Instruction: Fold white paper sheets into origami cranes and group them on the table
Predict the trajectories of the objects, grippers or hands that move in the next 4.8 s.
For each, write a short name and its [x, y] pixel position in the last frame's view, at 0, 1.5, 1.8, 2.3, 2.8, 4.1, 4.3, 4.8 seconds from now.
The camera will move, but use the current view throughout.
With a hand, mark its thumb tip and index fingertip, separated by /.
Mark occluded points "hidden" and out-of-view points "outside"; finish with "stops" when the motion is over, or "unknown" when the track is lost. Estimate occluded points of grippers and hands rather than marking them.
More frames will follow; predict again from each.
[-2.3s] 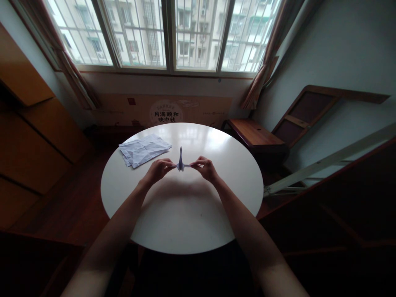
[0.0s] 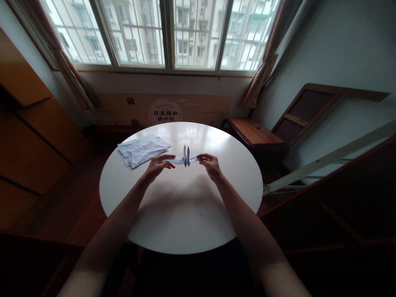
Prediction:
white origami crane: [186, 160] [184, 159] [184, 158] [185, 161] [203, 156] [222, 147] stops
left hand: [171, 162]/[175, 157] [182, 167]/[181, 168] [183, 169]/[182, 168] [184, 170]/[184, 171] [183, 168]/[184, 170] [169, 159]/[170, 159] [167, 160]/[168, 160] [160, 161]/[159, 156]
right hand: [197, 159]/[196, 157] [189, 162]/[190, 157] [189, 162]/[190, 159] [191, 159]/[192, 158] [208, 151]/[209, 151] [213, 152]/[212, 152] stops

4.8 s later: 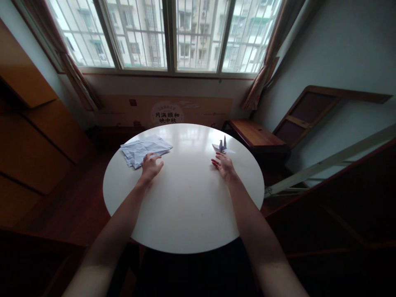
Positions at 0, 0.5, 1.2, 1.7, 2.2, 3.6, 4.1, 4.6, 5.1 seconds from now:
creased white paper sheet: [147, 149] [147, 148] [145, 147] [194, 173] stops
left hand: [162, 162]/[161, 157] [149, 160]/[148, 157] [148, 154]/[149, 154] [188, 178]/[187, 180] [189, 180]/[187, 166] [172, 166]/[170, 169] [169, 166]/[170, 164] [171, 166]/[171, 166] [175, 164]/[173, 165]
right hand: [216, 156]/[217, 153] [213, 157]/[212, 155] [212, 156]/[211, 155] [215, 152]/[212, 152] [186, 173]/[188, 164] unknown

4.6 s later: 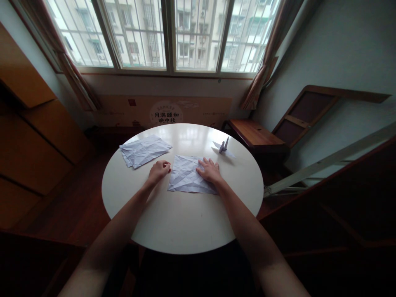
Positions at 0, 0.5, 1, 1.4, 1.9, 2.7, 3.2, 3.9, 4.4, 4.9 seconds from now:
creased white paper sheet: [192, 173] [192, 173] [192, 173] [192, 173] [190, 170] [186, 162] [187, 164] [190, 170] stops
left hand: [170, 166]/[170, 166] [174, 164]/[172, 165] [172, 159]/[171, 159] [171, 158]/[171, 159] [177, 166]/[177, 163] [170, 158]/[167, 155] [169, 158]/[167, 155] [171, 161]/[172, 158] [188, 180]/[185, 166] [188, 179]/[181, 164]
right hand: [196, 169]/[198, 161] [197, 169]/[198, 161] [197, 169]/[198, 161] [197, 169]/[198, 161] [200, 161]/[204, 153] [202, 158]/[206, 151] [203, 158]/[206, 153] [207, 163]/[206, 157] [186, 172]/[189, 162] [190, 169]/[195, 160]

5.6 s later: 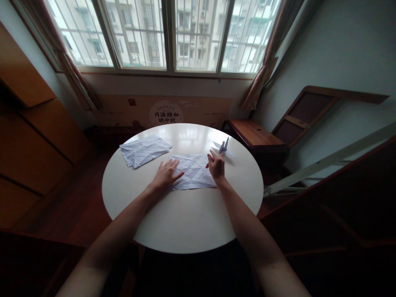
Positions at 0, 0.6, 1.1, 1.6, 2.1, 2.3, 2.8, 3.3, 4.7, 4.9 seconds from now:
left hand: [183, 173]/[180, 162] [177, 164]/[177, 162] [171, 160]/[173, 170] [171, 160]/[174, 170] [169, 162]/[172, 172] [167, 161]/[170, 172] [171, 162]/[171, 158] [170, 162]/[171, 156] [168, 162]/[171, 161] [168, 162]/[171, 161]
right hand: [209, 155]/[209, 150] [217, 158]/[214, 149] [210, 157]/[204, 160] [212, 158]/[206, 158] [208, 155]/[206, 157] [207, 156]/[205, 157] [211, 157]/[209, 152] [211, 157]/[208, 153] [217, 160]/[212, 152] [215, 159]/[208, 159]

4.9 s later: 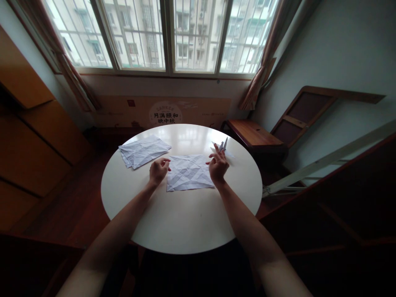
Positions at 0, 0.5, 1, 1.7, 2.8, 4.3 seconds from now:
left hand: [167, 163]/[170, 161] [168, 163]/[171, 162] [169, 163]/[172, 162] [169, 164]/[172, 163] [170, 164]/[172, 163] [181, 178]/[185, 174]
right hand: [215, 159]/[207, 159] [210, 159]/[205, 156] [207, 157]/[206, 156] [207, 159]/[213, 164] [205, 161]/[212, 165] [194, 171]/[192, 171]

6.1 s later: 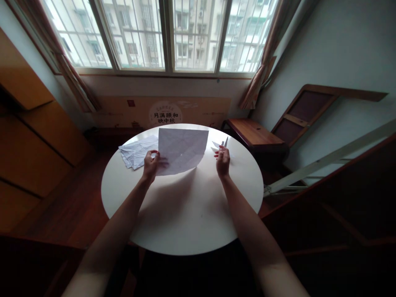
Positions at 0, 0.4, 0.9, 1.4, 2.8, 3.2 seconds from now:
creased white paper sheet: [181, 152] [185, 165] [186, 170] [191, 173] stops
left hand: [161, 152]/[158, 152] [166, 162]/[166, 159] [168, 164]/[167, 160] [186, 183]/[188, 172] [183, 179]/[184, 170] [183, 179]/[184, 169]
right hand: [222, 149]/[218, 147] [202, 161]/[204, 150] [205, 166]/[202, 163] [189, 171]/[189, 162] [194, 170]/[195, 163] unknown

